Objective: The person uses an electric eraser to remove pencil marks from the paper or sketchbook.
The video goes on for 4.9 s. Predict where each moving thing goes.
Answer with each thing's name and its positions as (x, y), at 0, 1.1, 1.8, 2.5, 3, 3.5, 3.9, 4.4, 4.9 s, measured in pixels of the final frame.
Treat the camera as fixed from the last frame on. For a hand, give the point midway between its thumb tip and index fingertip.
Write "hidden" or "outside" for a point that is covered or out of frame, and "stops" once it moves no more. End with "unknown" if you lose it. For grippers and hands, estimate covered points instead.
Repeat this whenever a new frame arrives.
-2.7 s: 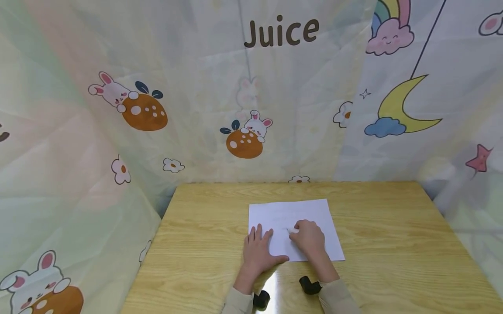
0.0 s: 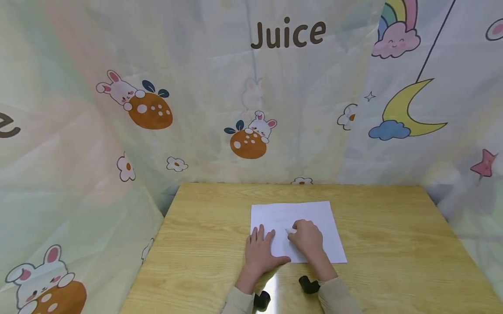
white electric eraser: (292, 231) (292, 233) (290, 232) (290, 231) (291, 230) (297, 232) (296, 231) (298, 231) (310, 227)
right hand: (296, 236) (294, 236) (293, 236) (292, 236) (295, 234) (298, 235) (299, 235) (301, 234) (311, 229)

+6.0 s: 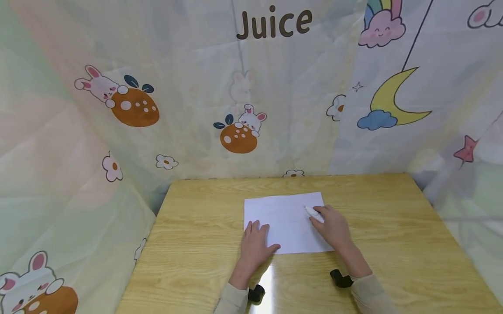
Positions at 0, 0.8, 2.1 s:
white electric eraser: (315, 215) (349, 205) hidden
right hand: (315, 215) (350, 205) unknown

